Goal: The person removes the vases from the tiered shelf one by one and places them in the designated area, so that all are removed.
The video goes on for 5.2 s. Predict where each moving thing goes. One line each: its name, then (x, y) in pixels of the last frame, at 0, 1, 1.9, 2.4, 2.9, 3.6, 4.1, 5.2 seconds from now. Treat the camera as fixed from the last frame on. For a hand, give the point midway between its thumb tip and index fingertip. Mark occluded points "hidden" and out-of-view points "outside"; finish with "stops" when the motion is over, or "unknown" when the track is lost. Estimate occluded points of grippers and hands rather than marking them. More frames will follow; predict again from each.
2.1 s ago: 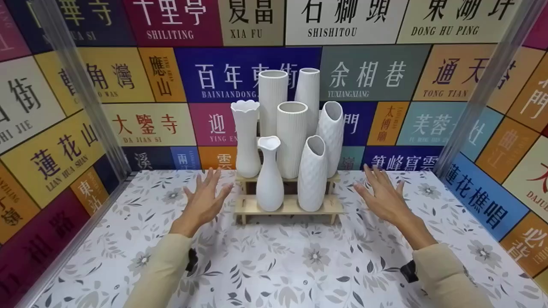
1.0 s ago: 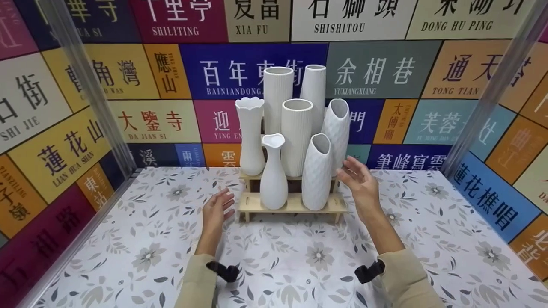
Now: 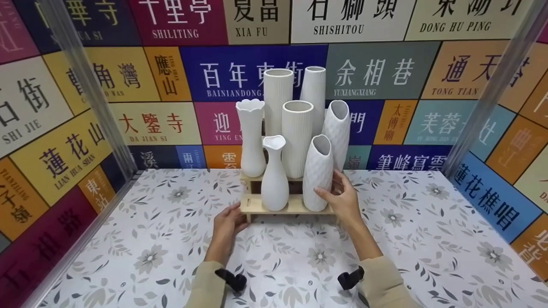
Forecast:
white diamond-textured vase with slanted mouth: (318, 174) (318, 174) (326, 175) (346, 172) (360, 174) (378, 174) (391, 170) (406, 171)
right hand: (330, 174) (326, 177) (334, 177) (353, 175) (369, 177) (386, 176) (398, 171) (413, 173)

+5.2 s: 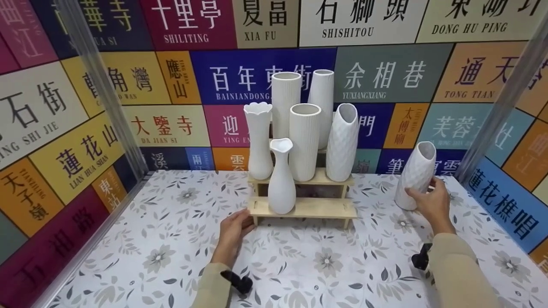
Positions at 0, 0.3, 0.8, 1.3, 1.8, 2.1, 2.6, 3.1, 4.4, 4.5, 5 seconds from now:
right hand: (424, 178) (429, 178) (432, 178) (432, 179) (422, 173) (396, 166) (351, 169) (316, 178) (290, 184) stops

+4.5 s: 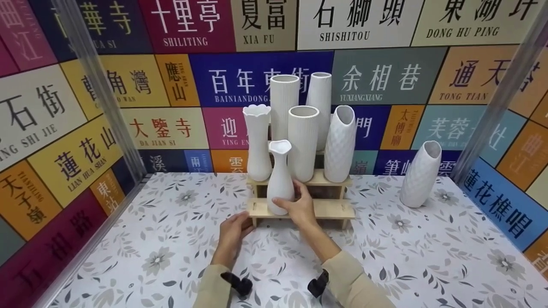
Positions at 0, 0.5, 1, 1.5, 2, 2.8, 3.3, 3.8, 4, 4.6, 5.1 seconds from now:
white bulbous vase with narrow neck and flared lip: (281, 181) (281, 182) (287, 185) (314, 179) (357, 175) (394, 178) stops
right hand: (288, 185) (287, 187) (294, 190) (319, 184) (360, 181) (398, 182) (399, 181) (399, 185) stops

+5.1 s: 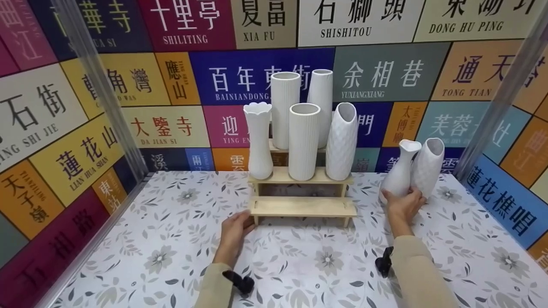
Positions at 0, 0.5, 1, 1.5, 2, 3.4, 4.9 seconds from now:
white diamond-textured vase with slanted mouth: (341, 142) (341, 142) (341, 142) (341, 142) (341, 142) (342, 142) (433, 173)
right hand: (402, 186) (403, 189) (402, 186) (389, 159) (367, 144) (346, 144) (437, 175)

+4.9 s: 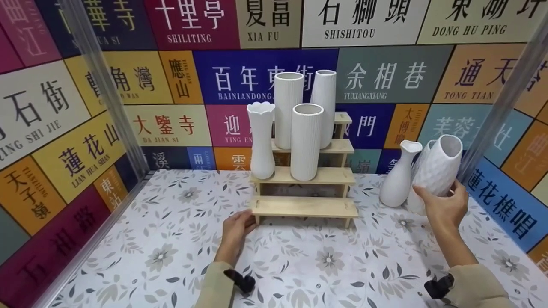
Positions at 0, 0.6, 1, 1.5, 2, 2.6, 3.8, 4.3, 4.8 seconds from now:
white diamond-textured vase with slanted mouth: (435, 175) (450, 191) (454, 193) (446, 193) (449, 192) stops
right hand: (438, 178) (457, 189) (458, 193) (455, 193) (456, 192) (460, 192) (419, 160) (371, 156) (336, 151)

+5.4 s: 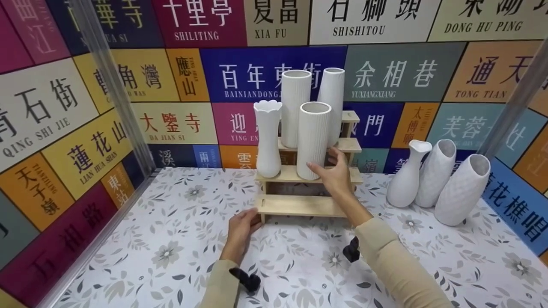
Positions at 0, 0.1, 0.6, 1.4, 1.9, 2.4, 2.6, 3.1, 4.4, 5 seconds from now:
white ribbed cylindrical vase: (313, 141) (313, 141) (313, 141) (315, 143) (339, 155) (370, 165) (381, 167) (410, 174) (432, 193) (436, 195)
right hand: (326, 150) (325, 150) (320, 151) (321, 152) (344, 164) (373, 176) (384, 178) (412, 183) (436, 200) (438, 202)

